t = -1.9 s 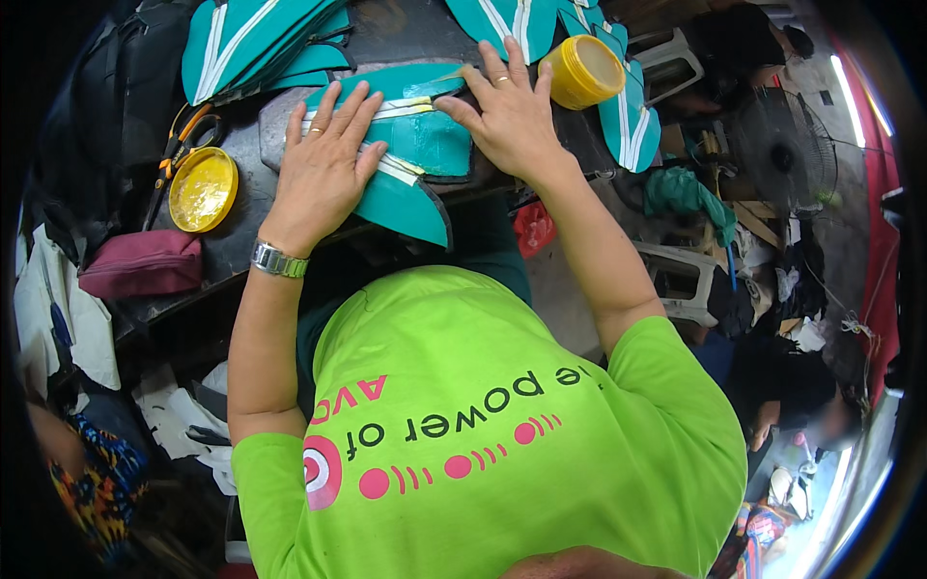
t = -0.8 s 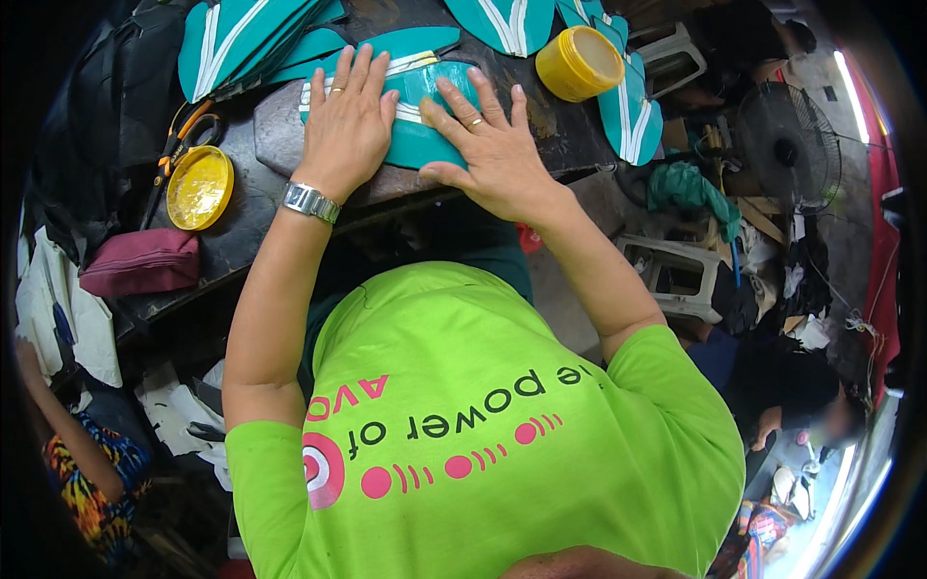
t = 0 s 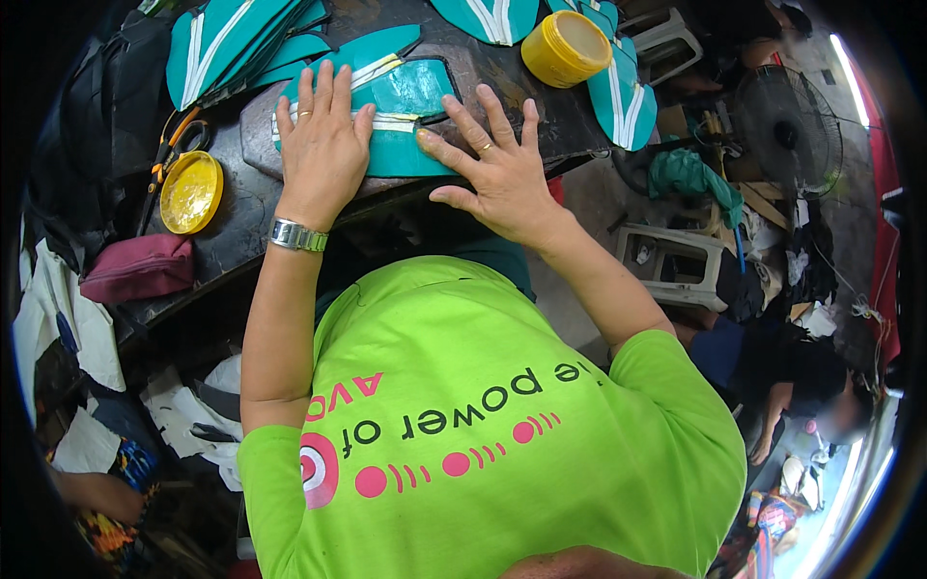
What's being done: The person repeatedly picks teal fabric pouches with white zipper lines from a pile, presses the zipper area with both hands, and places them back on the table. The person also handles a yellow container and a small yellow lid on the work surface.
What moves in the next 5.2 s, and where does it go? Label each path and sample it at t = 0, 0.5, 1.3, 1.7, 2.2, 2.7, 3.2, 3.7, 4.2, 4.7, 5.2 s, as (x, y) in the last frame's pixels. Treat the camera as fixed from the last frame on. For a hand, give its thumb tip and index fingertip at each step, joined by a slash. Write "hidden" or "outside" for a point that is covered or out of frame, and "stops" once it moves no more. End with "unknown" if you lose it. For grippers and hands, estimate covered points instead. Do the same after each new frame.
teal fabric piece with white zippers: (374, 104) (362, 111) (346, 123) (346, 122) (364, 103) (489, 15) outside outside stops
teal fabric piece with white zippers: (214, 46) (214, 46) (214, 46) (214, 46) (214, 46) (214, 46) (214, 46) (214, 46) (214, 46) (225, 31) (301, 33)
left hand: (365, 108)/(343, 68) (333, 115)/(299, 74) (325, 125)/(305, 100) (325, 124)/(307, 97) (299, 131)/(292, 109) (439, 102)/(455, 70) (443, 152)/(441, 119) (445, 149)/(443, 119) (348, 63)/(344, 41) (267, 45)/(229, 27) (221, 96)/(249, 60)
right hand: (431, 197)/(424, 143) (451, 200)/(431, 169) (421, 214)/(447, 129) (410, 217)/(386, 140) (476, 168)/(546, 83) (549, 72)/(619, 17) outside outside (606, 31)/(612, 25) (559, 118)/(573, 114) (547, 94)/(534, 81)

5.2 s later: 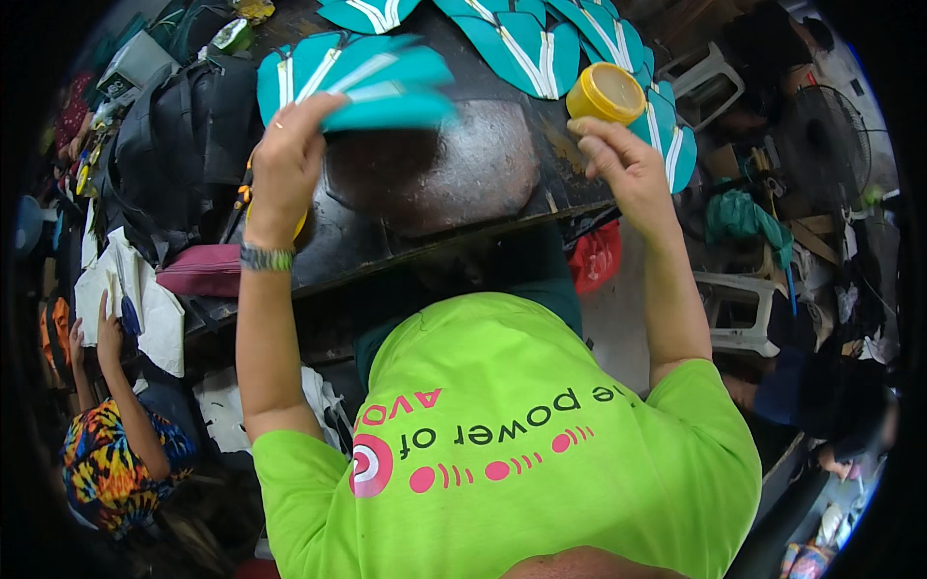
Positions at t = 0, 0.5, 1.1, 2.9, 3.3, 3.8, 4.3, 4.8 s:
teal fabric piece with white zippers: (374, 87) (434, 177) (441, 176) (427, 152) stops
left hand: (307, 136)/(331, 108) (402, 208)/(411, 176) (416, 188)/(421, 153) (416, 135)/(393, 91) (417, 138)/(396, 100) stops
right hand: (584, 144)/(574, 133) (497, 147)/(479, 133) (476, 199)/(464, 146) (554, 119)/(507, 115) (472, 170)/(459, 123) (503, 153)/(486, 128) (517, 156)/(497, 150) (520, 202)/(499, 163)

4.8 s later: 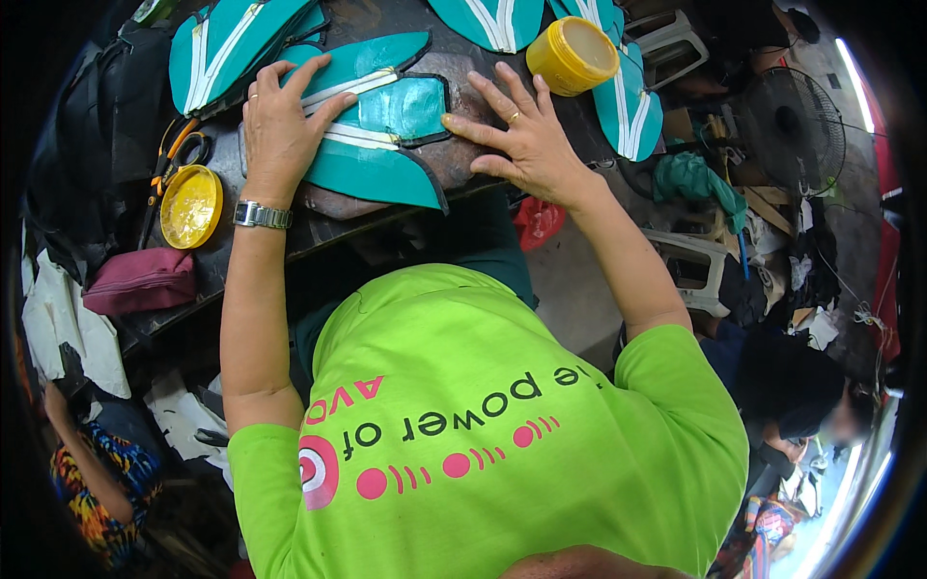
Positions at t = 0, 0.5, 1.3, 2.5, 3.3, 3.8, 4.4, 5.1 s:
teal fabric piece with white zippers: (365, 113) (365, 113) (359, 104) (351, 100) (355, 97) (354, 104) (312, 95) outside
left hand: (347, 99)/(325, 57) (347, 97)/(324, 56) (335, 91)/(313, 51) (328, 87)/(303, 54) (328, 87)/(302, 55) (318, 100)/(291, 68) (271, 109)/(235, 90) (396, 159)/(398, 132)
right hand: (469, 168)/(445, 124) (437, 129)/(421, 89) (493, 106)/(473, 93) (393, 197)/(366, 139) (439, 212)/(431, 152) (413, 196)/(394, 140) (417, 209)/(439, 103) (666, 31)/(726, 30)

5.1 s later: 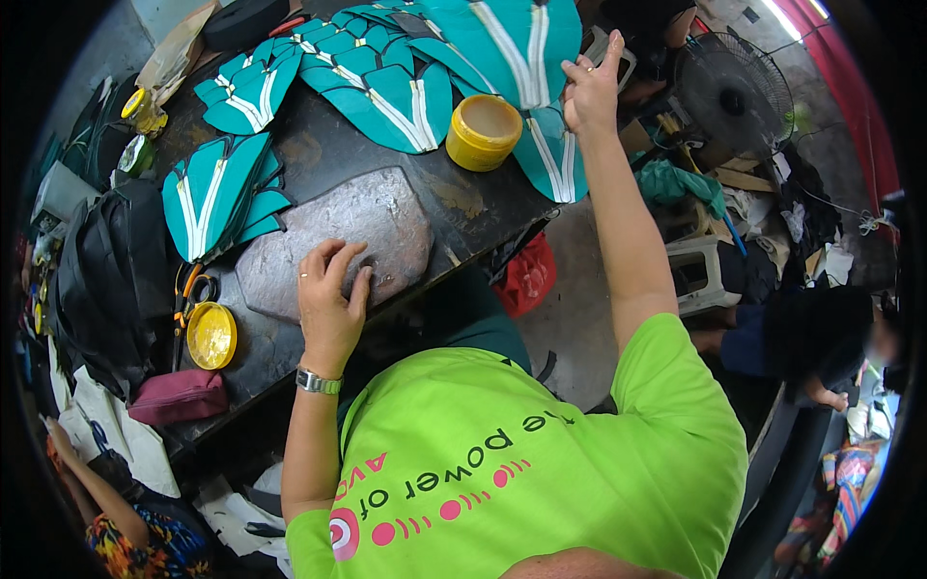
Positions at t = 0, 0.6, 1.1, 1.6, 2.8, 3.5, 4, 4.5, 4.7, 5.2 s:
teal fabric piece with white zippers: (514, 36) (492, 78) stops
teal fabric piece with white zippers: (206, 191) (206, 191) (206, 191) (206, 191) (314, 246) (329, 240) stops
left hand: (362, 272)/(357, 249) (368, 271)/(363, 255) (369, 271)/(365, 253) (372, 271)/(367, 256) (295, 310)/(312, 282) (324, 250)/(305, 212) (316, 250)/(304, 211) stops
right hand: (556, 67)/(609, 33) (537, 88)/(562, 55) (571, 110)/(606, 103) (513, 112)/(499, 107) (489, 167)/(445, 178) (354, 249)/(333, 196) (377, 270)/(343, 247) (385, 269)/(351, 240) (394, 244)/(363, 218) (403, 280)/(370, 233)

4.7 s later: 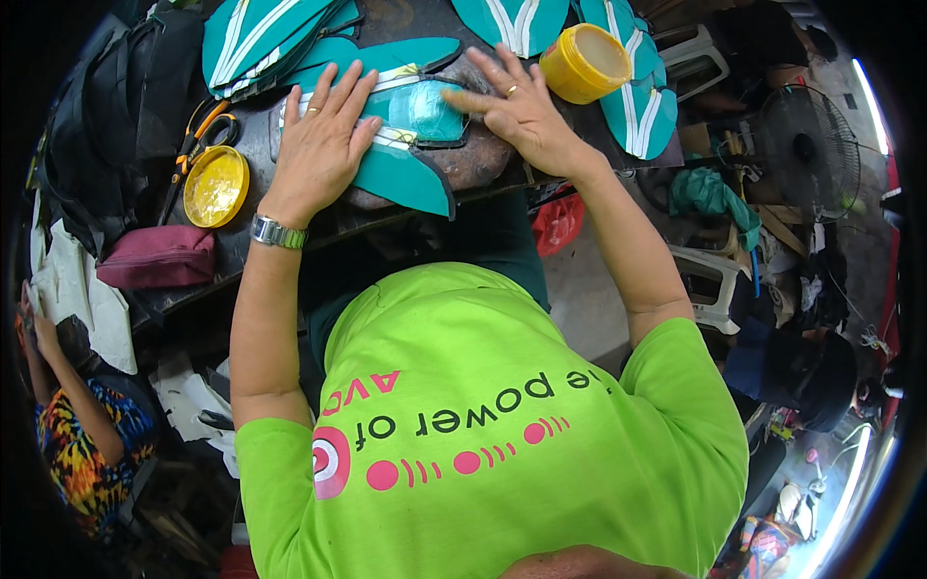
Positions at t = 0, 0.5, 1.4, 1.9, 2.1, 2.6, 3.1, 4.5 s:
teal fabric piece with white zippers: (391, 113) (390, 112) (397, 132) (395, 134) (396, 134) (397, 134) (394, 99) (401, 87)
left hand: (373, 122)/(371, 75) (370, 121)/(371, 75) (378, 142)/(376, 93) (380, 142)/(375, 92) (381, 141)/(363, 88) (367, 138)/(361, 91) (378, 99)/(368, 58) (383, 95)/(369, 46)
right hand: (466, 138)/(440, 99) (463, 179)/(443, 118) (464, 73)/(453, 54) (390, 146)/(421, 75) (415, 112)/(444, 56) (406, 127)/(400, 70) (438, 153)/(423, 107) (462, 203)/(457, 140)

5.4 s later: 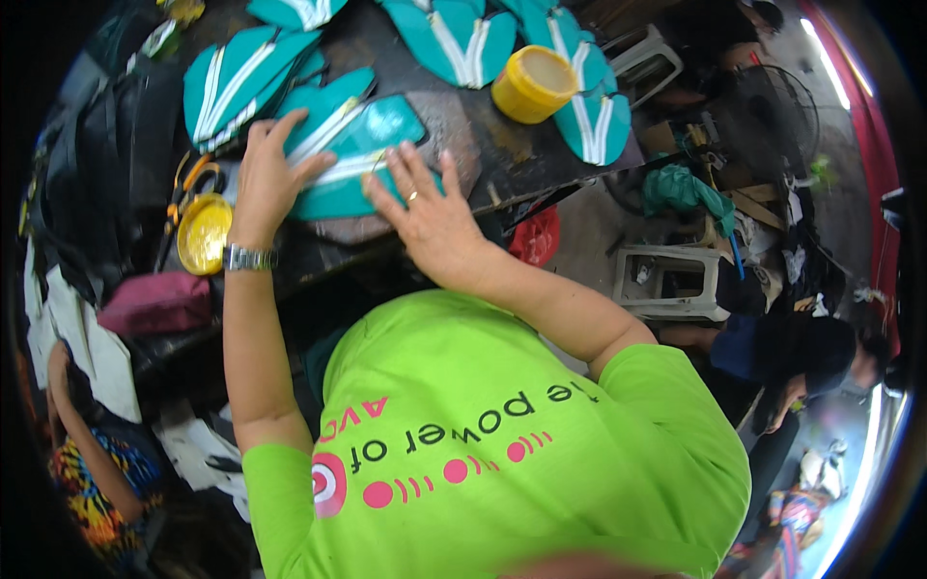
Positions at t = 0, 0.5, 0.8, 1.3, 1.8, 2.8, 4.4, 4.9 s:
teal fabric piece with white zippers: (352, 145) (317, 98) (503, 63) (611, 83) (594, 116) stops
teal fabric piece with white zippers: (232, 81) (232, 81) (232, 81) (232, 81) (233, 80) (334, 151) (355, 176) (355, 179)
left hand: (325, 159)/(297, 109) (267, 97)/(251, 76) (465, 66)/(426, 32) (512, 180)/(520, 158) (290, 96)/(273, 67) (281, 206)/(311, 174) (338, 177)/(332, 134) unknown
right hand: (402, 230)/(372, 179) (544, 138)/(601, 99) (583, 132)/(656, 111) (645, 110)/(692, 117) (623, 90)/(610, 77) (533, 83)/(552, 69) (397, 227)/(364, 187) (401, 202)/(373, 161)

